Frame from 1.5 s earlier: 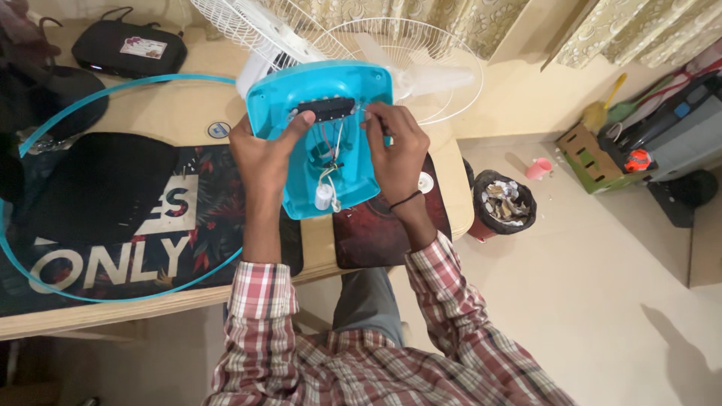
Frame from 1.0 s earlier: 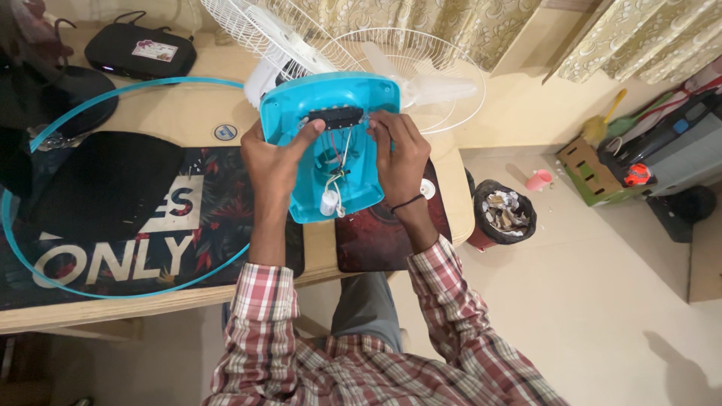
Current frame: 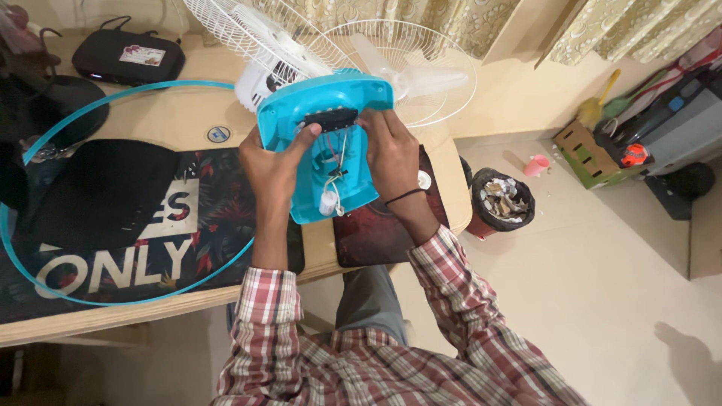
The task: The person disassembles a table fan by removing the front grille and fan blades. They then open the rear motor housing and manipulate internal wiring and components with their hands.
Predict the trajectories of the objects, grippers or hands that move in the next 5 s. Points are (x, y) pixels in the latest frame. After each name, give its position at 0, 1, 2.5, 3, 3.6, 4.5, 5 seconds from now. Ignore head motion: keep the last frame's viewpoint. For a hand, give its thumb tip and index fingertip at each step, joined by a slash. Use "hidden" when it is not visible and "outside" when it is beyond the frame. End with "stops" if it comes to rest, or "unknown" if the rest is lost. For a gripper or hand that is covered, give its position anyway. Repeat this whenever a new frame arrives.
right hand: (363, 124)/(364, 121) (367, 122)/(371, 141) (378, 127)/(376, 120) (375, 122)/(374, 122) (386, 142)/(377, 136) (372, 141)/(366, 125) (367, 132)/(367, 127)

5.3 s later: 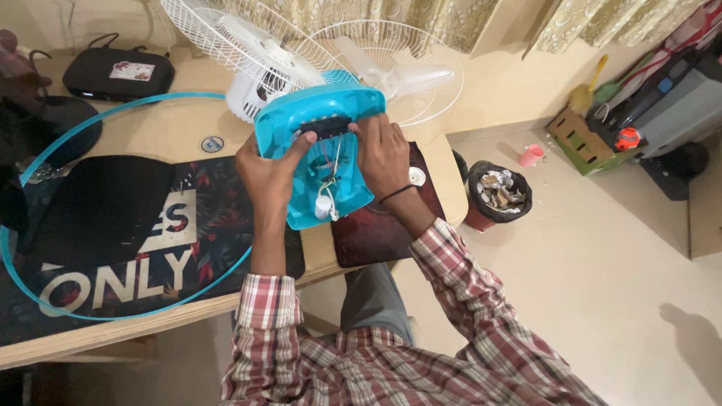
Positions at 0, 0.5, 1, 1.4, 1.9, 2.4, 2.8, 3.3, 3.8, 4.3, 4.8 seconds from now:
right hand: (354, 125)/(362, 129) (359, 122)/(368, 140) (365, 147)/(352, 131) (358, 138)/(356, 129) (356, 120)/(369, 126) (365, 128)/(374, 117) (368, 148)/(352, 137) (354, 130)/(366, 125) (366, 128)/(388, 114) (367, 150)/(352, 139) (360, 129)/(363, 129)

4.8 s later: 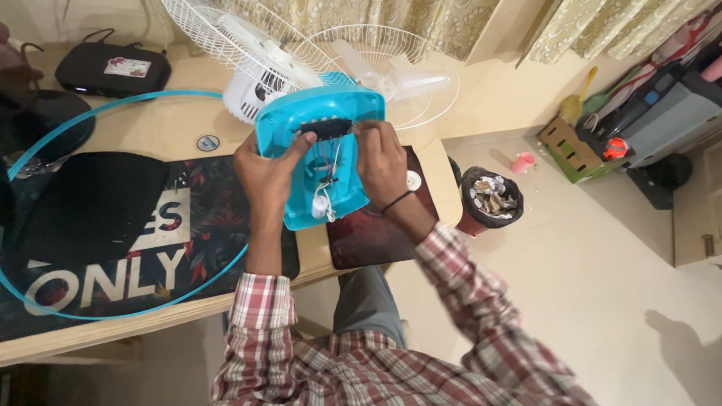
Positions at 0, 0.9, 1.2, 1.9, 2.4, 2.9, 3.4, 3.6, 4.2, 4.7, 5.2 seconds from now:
table fan with turquoise base: (322, 153) (314, 149) (300, 143) (299, 142) (301, 144) (304, 143) (310, 146) (314, 146) (315, 150) stops
small silver screw: hidden (349, 122) (333, 110) (331, 111) (333, 113) (335, 113) (341, 119) hidden hidden hidden hidden
small silver screw: hidden hidden hidden hidden hidden hidden (343, 150) (299, 141) (285, 137) stops
left hand: (310, 136)/(297, 126) (303, 131)/(288, 121) (284, 123)/(268, 112) (283, 125)/(269, 119) (286, 125)/(270, 113) (288, 130)/(272, 114) (295, 133)/(278, 118) (294, 133)/(277, 122) (293, 137)/(275, 125) stops
right hand: (356, 133)/(360, 133) (406, 163)/(415, 159) (397, 205)/(401, 202) (345, 210)/(341, 201) (354, 206)/(348, 196) (381, 197)/(381, 196) (344, 154)/(348, 151) (304, 145)/(306, 139) (290, 140)/(290, 128) stops

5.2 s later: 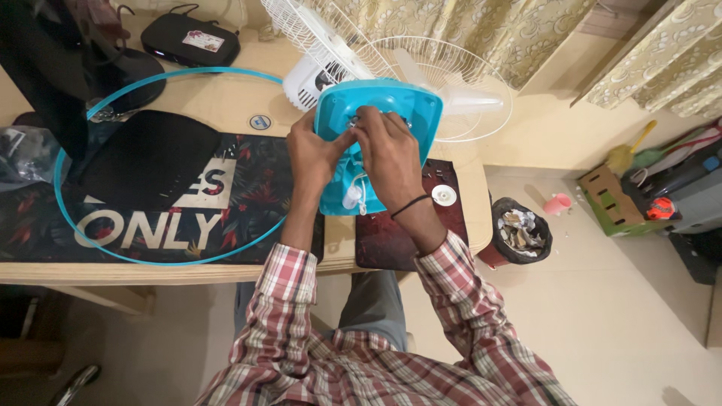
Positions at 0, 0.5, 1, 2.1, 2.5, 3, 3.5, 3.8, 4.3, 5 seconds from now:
small silver screw: (353, 124) hidden hidden hidden hidden hidden (357, 112) stops
left hand: (358, 129)/(342, 112) (357, 129)/(342, 114) (356, 126)/(341, 111) (361, 124)/(345, 107) (360, 120)/(345, 107) (358, 121)/(344, 103) stops
right hand: (356, 129)/(360, 116) (354, 130)/(359, 125) (351, 129)/(359, 129) (348, 121)/(359, 116) (344, 110)/(360, 115) (336, 110)/(364, 119) (376, 130)/(372, 103) (374, 123)/(363, 110) (365, 122)/(368, 118) (379, 123)/(368, 97)

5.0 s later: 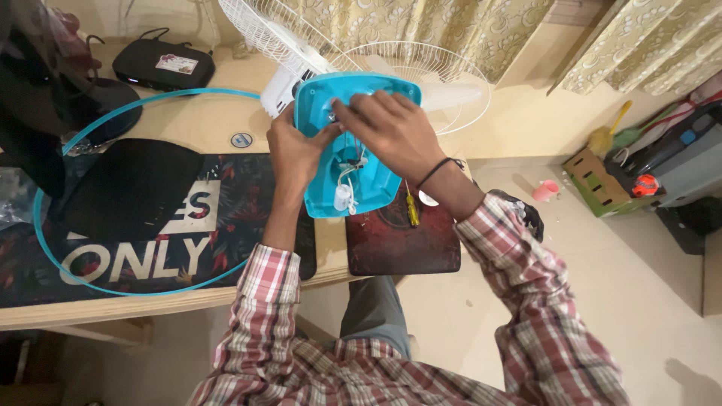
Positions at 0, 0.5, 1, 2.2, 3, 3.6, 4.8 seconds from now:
right hand: (355, 127)/(342, 102) (347, 133)/(336, 119) (334, 124)/(337, 119) (344, 127)/(335, 120) (349, 128)/(343, 110) (348, 131)/(338, 120) (353, 134)/(335, 119)

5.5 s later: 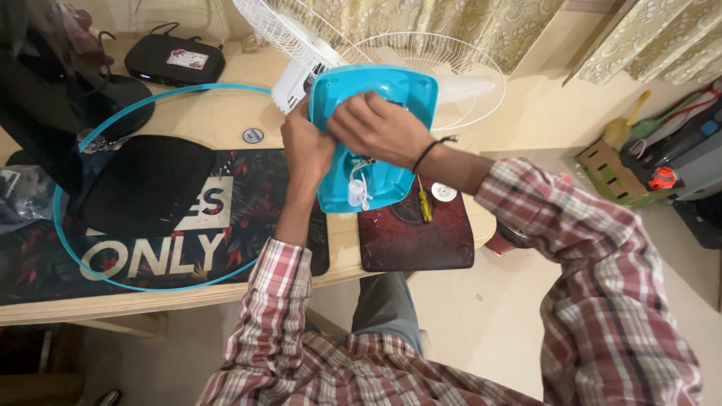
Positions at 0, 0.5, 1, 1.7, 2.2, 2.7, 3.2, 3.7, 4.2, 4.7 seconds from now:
table fan with turquoise base: (370, 135) (371, 135) (368, 135) (368, 134) (366, 135) (352, 131) (351, 137) stops
small silver screw: hidden hidden hidden hidden (342, 109) (325, 103) (328, 114) (322, 115) (323, 113) (328, 117)
left hand: (338, 117)/(328, 96) (346, 118)/(330, 99) (343, 112)/(328, 98) (343, 117)/(330, 100) (352, 118)/(333, 100) (339, 114)/(318, 92) (342, 121)/(312, 103) (335, 121)/(306, 103) (335, 120)/(307, 107) (339, 125)/(311, 109)
right hand: (349, 123)/(347, 114) (338, 117)/(352, 107) (356, 126)/(348, 121) (356, 121)/(353, 110) (375, 111)/(394, 114) (456, 243)/(456, 247) (422, 204)/(428, 195) (418, 205)/(425, 196) (346, 208)/(363, 189) (341, 205)/(351, 195)

